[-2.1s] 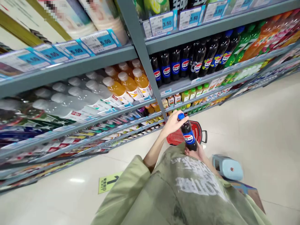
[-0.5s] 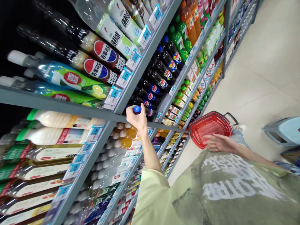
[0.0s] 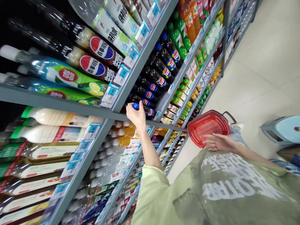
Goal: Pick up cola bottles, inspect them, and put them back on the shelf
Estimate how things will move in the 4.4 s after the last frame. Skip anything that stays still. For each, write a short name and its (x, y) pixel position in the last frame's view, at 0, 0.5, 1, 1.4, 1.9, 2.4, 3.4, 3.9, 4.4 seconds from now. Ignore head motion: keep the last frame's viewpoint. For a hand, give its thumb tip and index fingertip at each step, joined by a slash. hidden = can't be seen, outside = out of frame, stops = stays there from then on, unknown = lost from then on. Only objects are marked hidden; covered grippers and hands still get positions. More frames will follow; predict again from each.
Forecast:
left hand: (139, 102)/(135, 104) (137, 100)/(130, 101) (143, 104)/(137, 101) (143, 110)/(138, 102) (141, 113)/(137, 105) (142, 113)/(137, 105) unknown
right hand: (211, 135)/(203, 137) (212, 135)/(203, 136) (213, 134)/(205, 136) (211, 135)/(203, 136) (211, 135)/(203, 136) (213, 134)/(205, 135) (211, 132)/(203, 134) (211, 132)/(203, 134) (212, 127)/(205, 130)

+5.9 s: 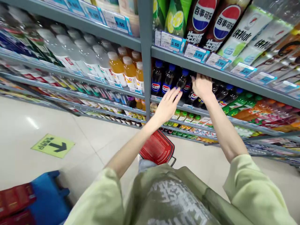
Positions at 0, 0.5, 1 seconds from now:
left hand: (176, 104)/(182, 95) (150, 162)/(154, 162) (160, 159)/(164, 159)

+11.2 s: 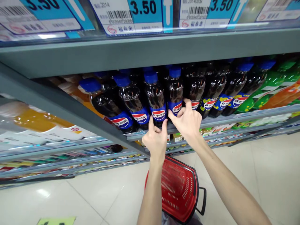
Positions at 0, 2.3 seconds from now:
Pepsi bottle with blue cap: (156, 101) (149, 100)
Pepsi bottle with blue cap: (175, 95) (166, 99)
right hand: (171, 110)/(184, 99) outside

